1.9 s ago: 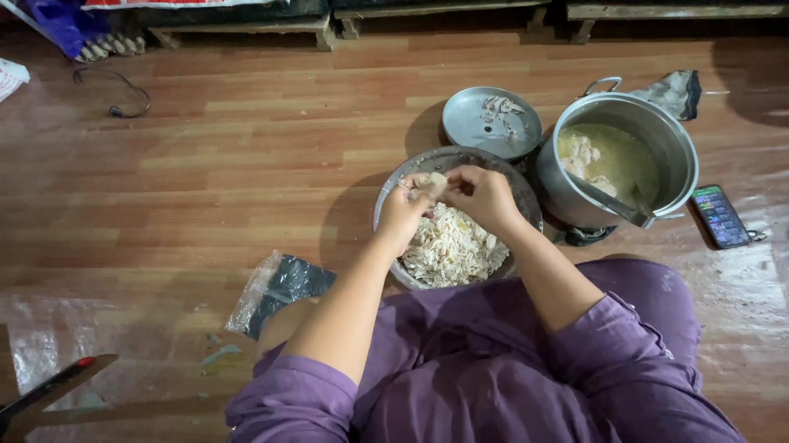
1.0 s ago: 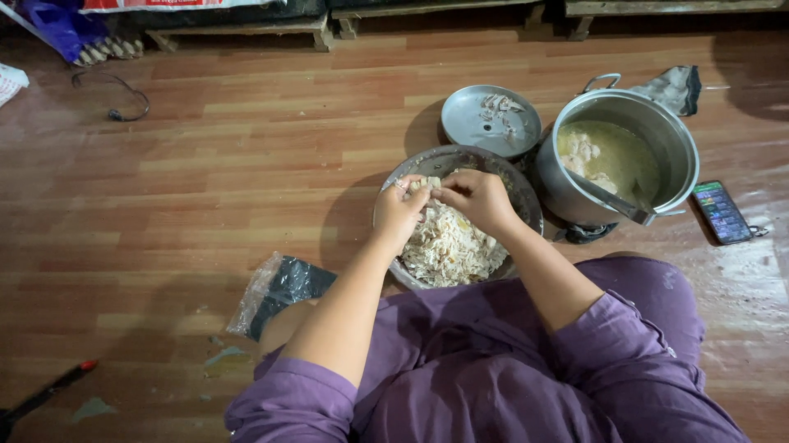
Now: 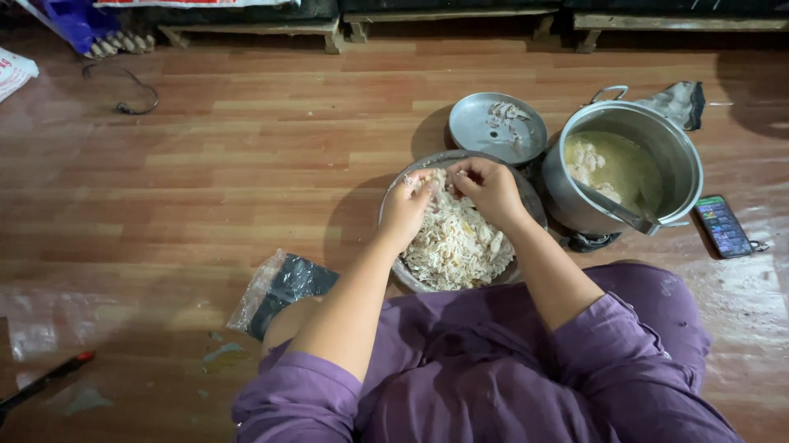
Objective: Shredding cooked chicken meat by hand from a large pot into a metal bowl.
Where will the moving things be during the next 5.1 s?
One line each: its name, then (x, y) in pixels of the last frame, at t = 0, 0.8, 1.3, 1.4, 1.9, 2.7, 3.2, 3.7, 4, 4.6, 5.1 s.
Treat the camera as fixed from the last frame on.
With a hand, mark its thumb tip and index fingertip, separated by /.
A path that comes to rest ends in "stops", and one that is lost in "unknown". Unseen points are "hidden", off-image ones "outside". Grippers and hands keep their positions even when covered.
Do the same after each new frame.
small piece of cooked chicken: (433, 178) (435, 185) (434, 184) (434, 185) (437, 183) (441, 184) (458, 173) (455, 173) (447, 180) (446, 178) (431, 180)
left hand: (439, 186)/(439, 176) (442, 192)/(439, 186) (440, 191)/(437, 185) (439, 194)/(436, 187) (436, 198)/(430, 182) (438, 196)/(432, 185) (440, 192)/(441, 180) (439, 189)/(438, 181) (440, 190)/(428, 180) (436, 195)/(419, 179) (418, 177)/(407, 177)
right hand: (456, 179)/(450, 172) (448, 194)/(449, 187) (453, 188)/(448, 179) (450, 189)/(447, 182) (452, 188)/(453, 181) (450, 199)/(450, 183) (463, 180)/(461, 172) (469, 170)/(463, 165) (461, 177)/(459, 171) (472, 166)/(464, 162) (452, 193)/(454, 177)

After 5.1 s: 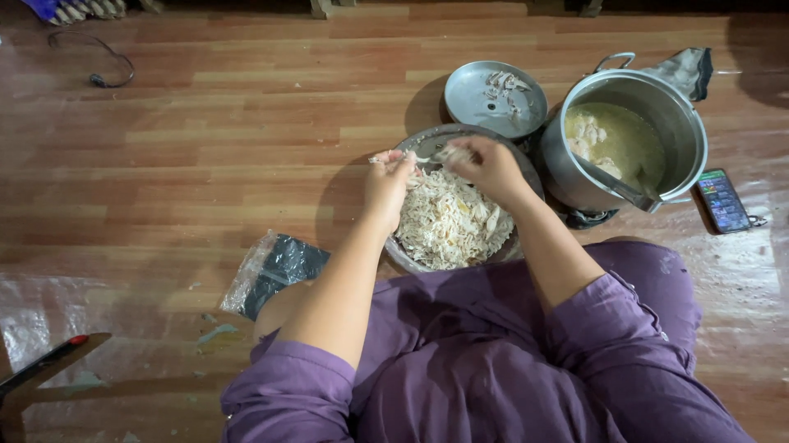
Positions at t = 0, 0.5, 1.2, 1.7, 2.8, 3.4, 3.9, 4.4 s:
small piece of cooked chicken: (425, 158) (431, 157) (442, 155) (437, 158) (454, 154) (438, 161) (443, 157) (468, 149)
left hand: (411, 154)/(400, 154) (433, 165)/(423, 144) (433, 161)/(434, 159) (432, 169)/(432, 162) (441, 171)/(429, 155) (429, 168)/(416, 149) (432, 167)/(432, 152) (448, 158)/(448, 152)
right hand: (448, 172)/(450, 154) (434, 171)/(442, 155) (469, 149)/(469, 142) (466, 152)/(462, 148) (459, 158)/(455, 147) (444, 170)/(441, 158) (452, 160)/(447, 152) (477, 148)/(468, 151)

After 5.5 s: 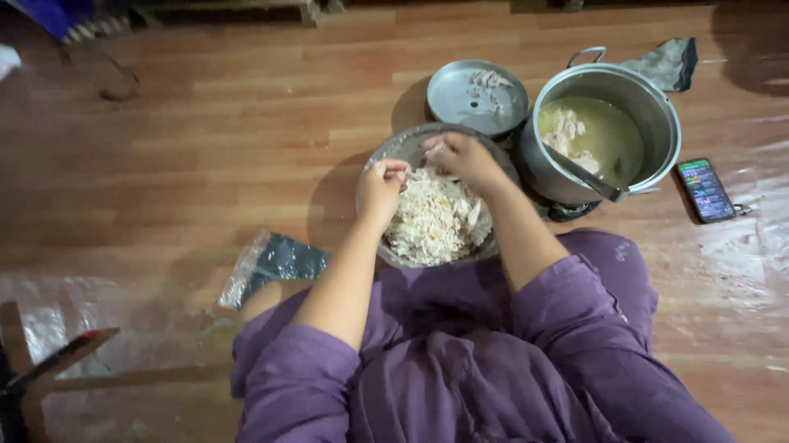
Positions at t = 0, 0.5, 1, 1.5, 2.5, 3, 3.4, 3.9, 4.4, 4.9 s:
large chunk of cooked chicken: hidden hidden hidden hidden (421, 172) (410, 170) (413, 169) (404, 169) stops
left hand: (401, 175)/(405, 167) (414, 196)/(409, 188) (405, 191)/(397, 182) (399, 200)/(386, 195) (414, 179)/(414, 170) (418, 184)/(411, 163) (412, 172)/(408, 167) (417, 171)/(408, 163) (411, 178)/(402, 176) (410, 179)/(397, 174)
right hand: (433, 159)/(427, 145) (456, 160)/(458, 169) (466, 207)/(472, 201) (460, 226)/(467, 215) (436, 179)/(444, 157) (417, 183)/(416, 171) (430, 174)/(433, 167) (425, 174)/(423, 159) (417, 176)/(414, 175) (425, 173)/(427, 169)

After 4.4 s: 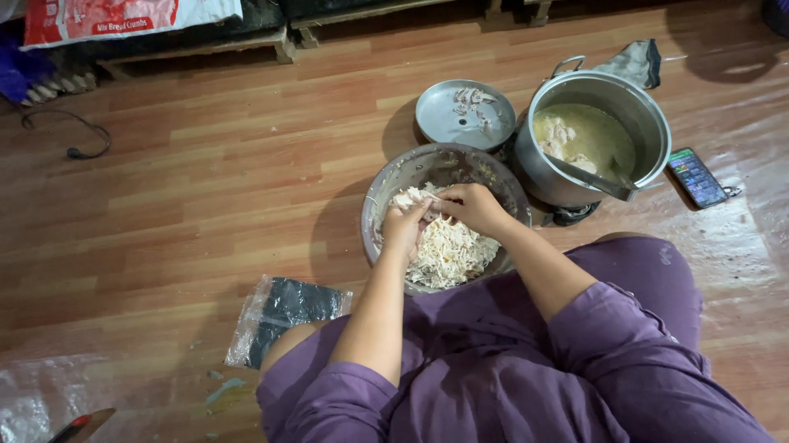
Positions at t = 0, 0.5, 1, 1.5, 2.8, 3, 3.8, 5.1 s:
left hand: (427, 207)/(416, 206) (427, 208)/(411, 204) (430, 217)/(414, 201) (426, 211)/(407, 200) (409, 206)/(399, 206) (419, 207)/(405, 204) (429, 199)/(415, 202) (416, 203)/(407, 206)
right hand: (437, 205)/(433, 204) (443, 200)/(441, 196) (441, 197)/(442, 198) (440, 198)/(438, 196) (442, 186)/(436, 191) (435, 205)/(438, 196) (448, 187)/(444, 185) (431, 200)/(428, 191)

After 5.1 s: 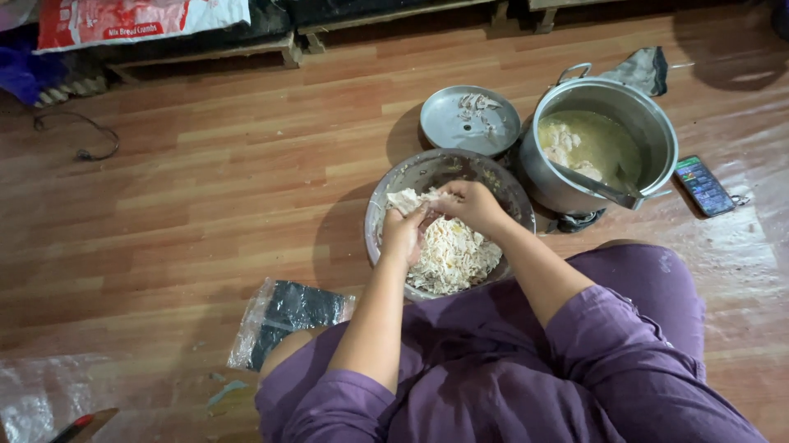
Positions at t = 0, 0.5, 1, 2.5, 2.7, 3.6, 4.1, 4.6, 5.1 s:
left hand: (422, 209)/(413, 211) (427, 206)/(415, 209) (424, 210)/(420, 220) (423, 210)/(420, 212) (425, 210)/(420, 216) (424, 214)/(418, 217) (428, 219)/(419, 226) (423, 222)/(415, 215) (419, 219)/(411, 226)
right hand: (437, 206)/(434, 196) (453, 189)/(445, 188) (433, 208)/(433, 198) (433, 209)/(430, 197) (445, 198)/(442, 191) (445, 195)/(445, 191) (448, 199)/(439, 194) (438, 223)/(436, 212) (424, 226)/(428, 218)

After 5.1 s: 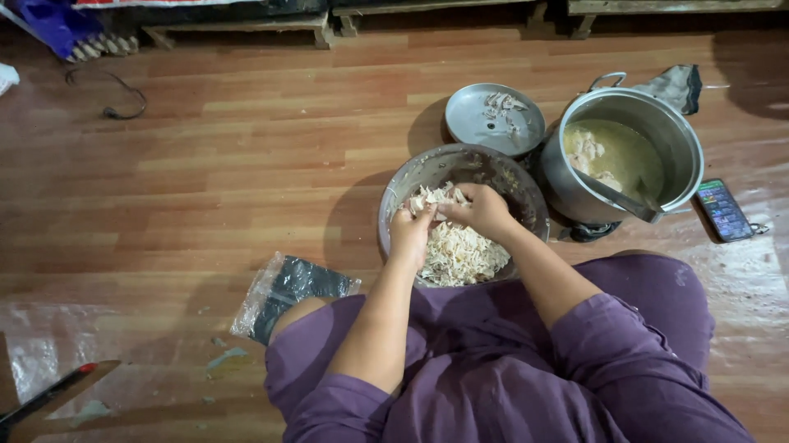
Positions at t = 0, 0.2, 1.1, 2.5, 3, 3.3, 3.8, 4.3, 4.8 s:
left hand: (439, 205)/(430, 212) (437, 207)/(431, 207) (436, 201)/(428, 203) (430, 206)/(423, 197) (443, 213)/(435, 200) (438, 214)/(432, 203) stops
right hand: (443, 212)/(448, 205) (463, 187)/(462, 187) (456, 195)/(450, 195) (468, 187)/(477, 175) (456, 202)/(457, 197) (454, 203)/(457, 205) (451, 206)/(449, 196) (448, 209)/(446, 194) (456, 205)/(452, 198)

